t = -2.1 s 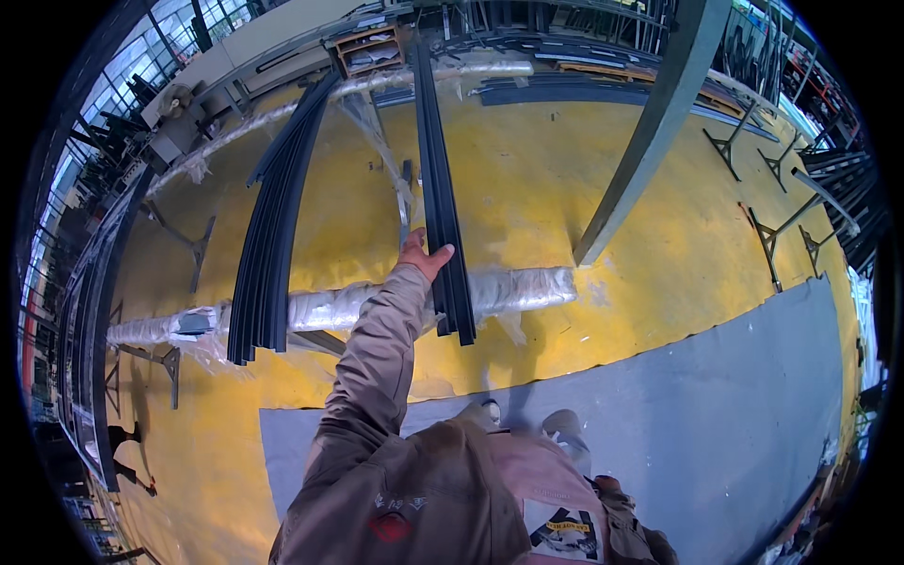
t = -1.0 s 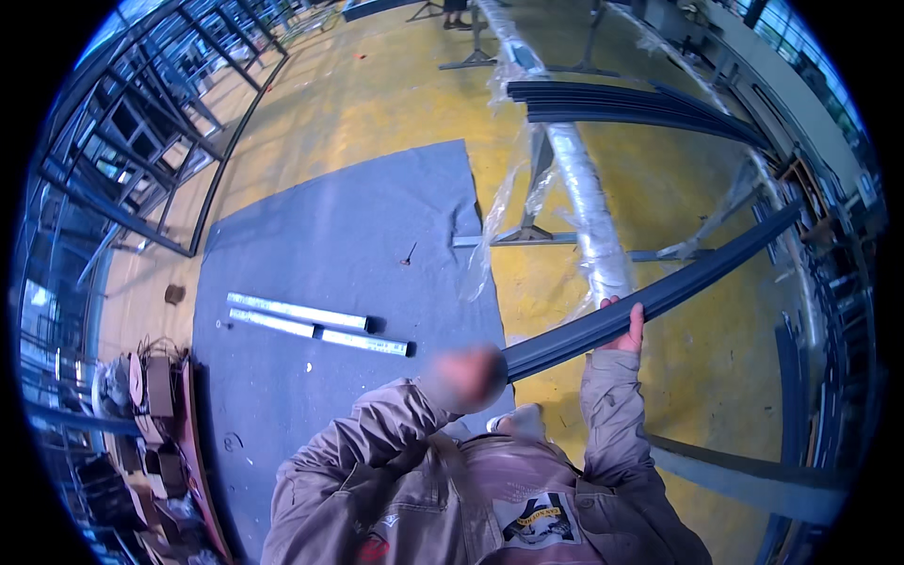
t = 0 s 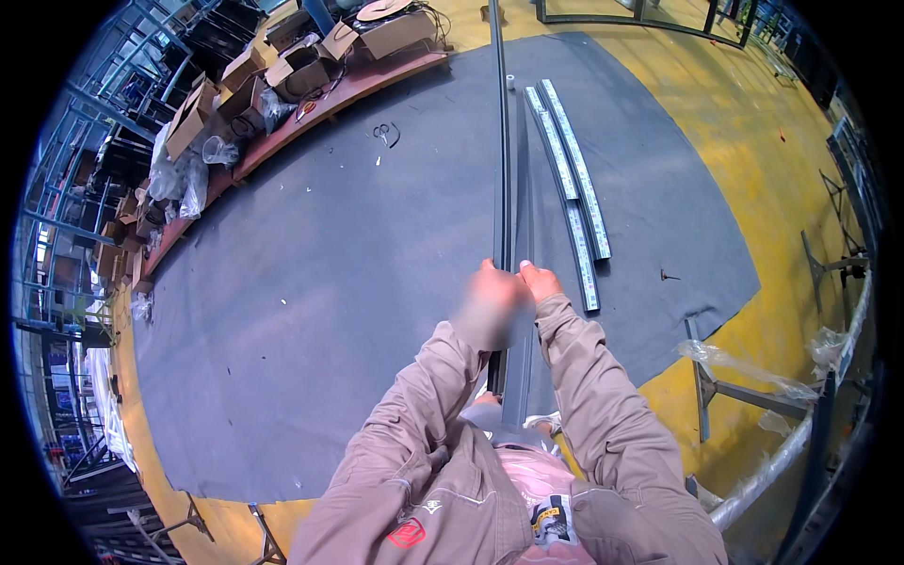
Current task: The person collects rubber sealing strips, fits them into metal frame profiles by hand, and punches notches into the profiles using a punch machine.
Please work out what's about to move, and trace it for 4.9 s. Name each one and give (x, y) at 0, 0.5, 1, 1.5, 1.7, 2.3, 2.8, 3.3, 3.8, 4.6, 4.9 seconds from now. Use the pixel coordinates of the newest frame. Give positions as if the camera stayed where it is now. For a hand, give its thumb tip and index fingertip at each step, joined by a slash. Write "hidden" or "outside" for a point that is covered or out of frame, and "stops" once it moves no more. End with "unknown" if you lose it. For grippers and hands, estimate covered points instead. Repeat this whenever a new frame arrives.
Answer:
long dark sealing strips: (504, 198) (479, 269) (456, 272) (558, 336) (623, 440) (681, 505) (774, 477) (706, 562) (748, 540) outside outside
bunch of short dark sealing strips: (785, 534) (785, 534) (785, 534) (785, 534) (785, 534) (785, 534) (785, 534) (784, 515) (786, 516) (652, 549) (601, 557)
left hand: (518, 292)/(485, 276) (484, 318)/(478, 330) (464, 333)/(461, 338) (561, 302)/(563, 314) (607, 225)/(622, 248) (756, 456)/(749, 452) (773, 474)/(771, 471) (722, 538)/(719, 538) (747, 539)/(744, 535) (643, 564)/(642, 549) outside/(552, 554)
right hand: (510, 260)/(509, 280) (522, 297)/(532, 295) (539, 360)/(546, 363) (566, 421)/(584, 398) (626, 526)/(648, 511) (627, 555)/(636, 553) (724, 538)/(732, 532) (753, 556)/(768, 547) (752, 558)/(757, 548) outside/(671, 557) outside/(640, 560)

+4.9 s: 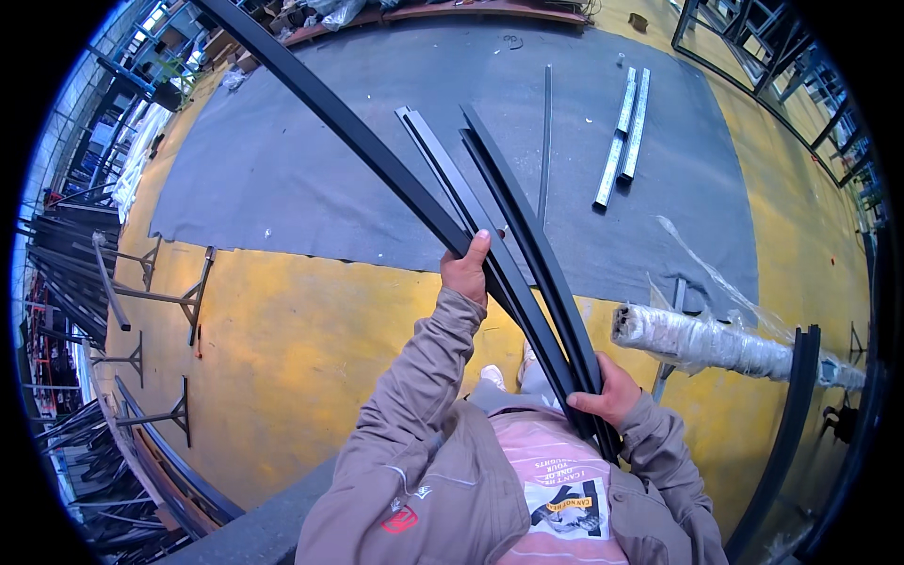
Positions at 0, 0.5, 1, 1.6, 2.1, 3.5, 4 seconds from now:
long dark sealing strips: (403, 184) (351, 133) (324, 166) (329, 152) (391, 91) (678, 361) (671, 337)
bunch of short dark sealing strips: (525, 275) (491, 163) (527, 123) (517, 141) stops
left hand: (471, 235)/(473, 229) (401, 146)/(398, 152) (354, 165)/(354, 175) (395, 161)/(390, 169) (415, 97)/(436, 95) (685, 367)/(678, 364) (678, 341)/(674, 342)
right hand: (558, 394)/(567, 355) (500, 209)/(512, 200) (508, 146)/(524, 151) (509, 249)/(521, 245) (481, 204)/(494, 173) (709, 502)/(735, 497) (706, 507)/(729, 499)

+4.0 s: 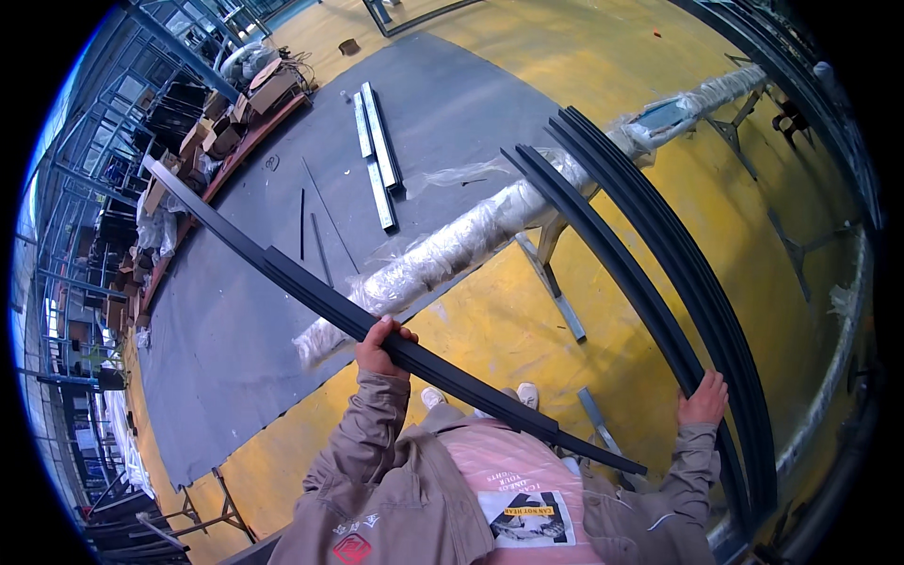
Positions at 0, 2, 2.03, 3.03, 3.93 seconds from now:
long dark sealing strips: (360, 325) hidden hidden (340, 331) (401, 548)
pair of long dark sealing strips: (653, 304) (359, 288) (359, 272) (295, 509) outside
left hand: (372, 320)/(375, 322) (316, 52)/(318, 57) (326, 47)/(328, 51) (323, 348)/(342, 351) outside/(426, 556)
right hand: (676, 392)/(699, 364) (393, 224)/(408, 233) (388, 219)/(403, 228) (252, 363)/(254, 383) outside

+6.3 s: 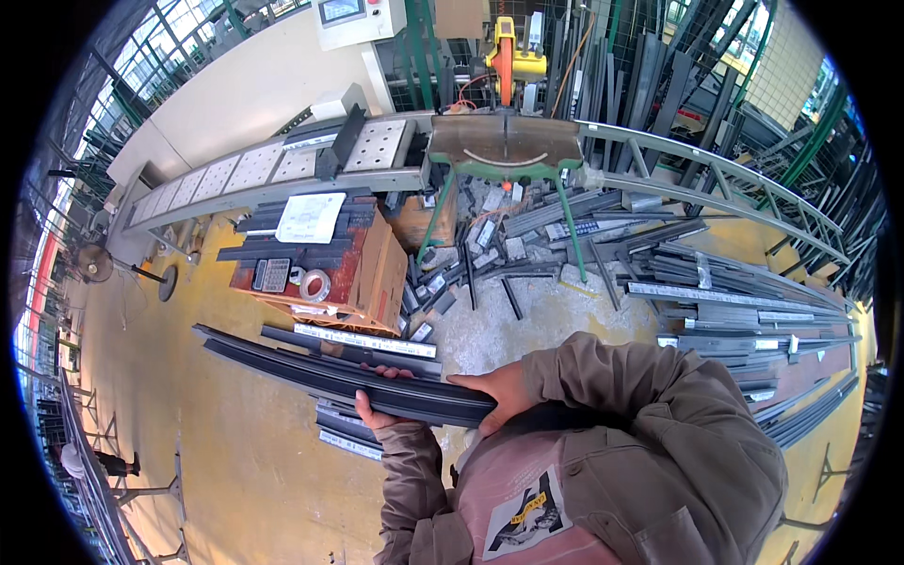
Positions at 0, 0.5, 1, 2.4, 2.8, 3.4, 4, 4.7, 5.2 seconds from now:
long dark sealing strips: (374, 390) (416, 343) (449, 301) (451, 451) (394, 486) (258, 482) (158, 434) (113, 388) (94, 364)
single dark sealing strip: hidden hidden (545, 201) (476, 329) (353, 401) (230, 466) (135, 437) (98, 389) (80, 365)
left hand: (346, 395)/(355, 370) (367, 353)/(360, 334) (418, 317)/(403, 298) (463, 459)/(452, 442) (413, 478)/(406, 465) (270, 474)/(277, 463) (167, 437)/(172, 424) (118, 386)/(124, 382) (101, 359)/(106, 355)
right hand: (475, 422)/(440, 367) (519, 62)/(518, 60) (517, 60)/(517, 58) (532, 324)/(525, 317) (438, 361)/(420, 354) (291, 434)/(301, 423) (175, 422)/(184, 412) (124, 378)/(133, 377) (97, 357)/(103, 351)

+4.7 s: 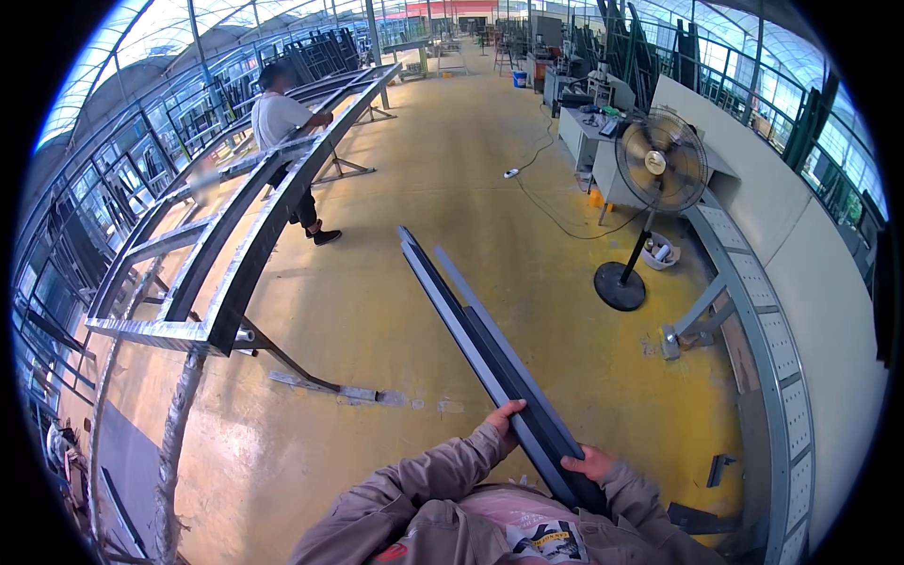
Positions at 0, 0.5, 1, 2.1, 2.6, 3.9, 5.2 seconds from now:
long dark sealing strips: (494, 360) (493, 210) (486, 143) (456, 89) (445, 76) (418, 60) (415, 44)
single dark sealing strip: (477, 308) (482, 170) (479, 119) hidden hidden hidden hidden
left hand: (514, 404)/(522, 406) (514, 240)/(523, 250) (502, 160)/(507, 171) (464, 94)/(464, 99) (456, 81)/(456, 85) (424, 61)/(423, 65) (404, 51)/(406, 53)
right hand: (552, 462)/(547, 453) (539, 267)/(541, 261) (512, 170)/(514, 172) (476, 92)/(478, 103) (461, 76)/(461, 85) (432, 60)/(429, 68) (421, 46)/(417, 51)

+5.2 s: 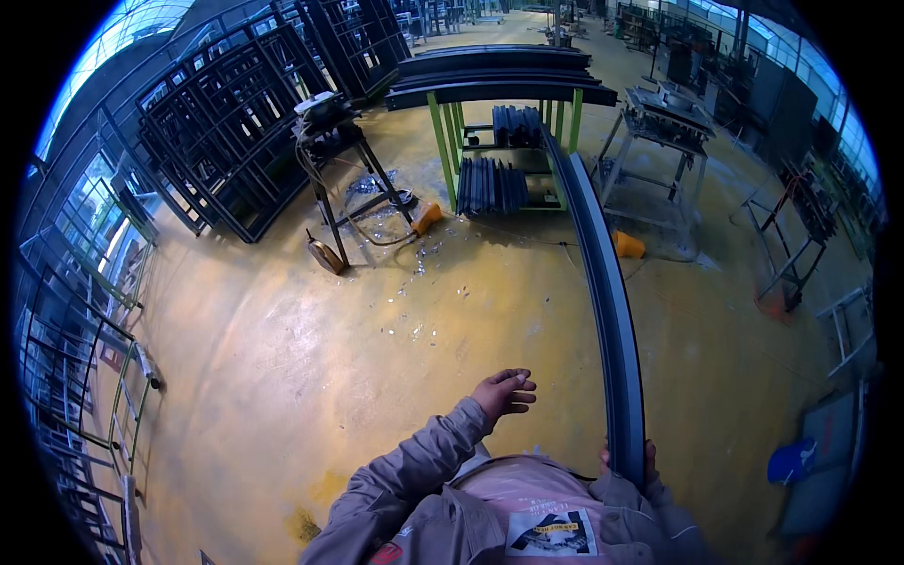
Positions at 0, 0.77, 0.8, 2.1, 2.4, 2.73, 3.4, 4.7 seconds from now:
long dark sealing strips: (610, 297) (573, 126) (567, 121) (499, 76) (478, 78) (455, 66) (444, 62) (480, 52)
green cart loaded with metal profiles: (504, 120) (504, 120) (504, 120) (470, 115) (475, 104) (495, 91) (479, 75) (484, 47)
left hand: (511, 377)/(516, 373) (435, 109)/(435, 111) (430, 108)/(430, 109) (424, 88)/(428, 85) (427, 83)/(431, 81) (428, 79)/(432, 75) (422, 72)/(426, 68) (484, 51)/(484, 59)
right hand: (643, 436)/(597, 440) (588, 191)/(560, 206) (583, 182)/(556, 196) (495, 79)/(486, 100) (484, 80)/(476, 104) (475, 70)/(469, 94) (473, 64)/(467, 83) (496, 50)/(498, 58)

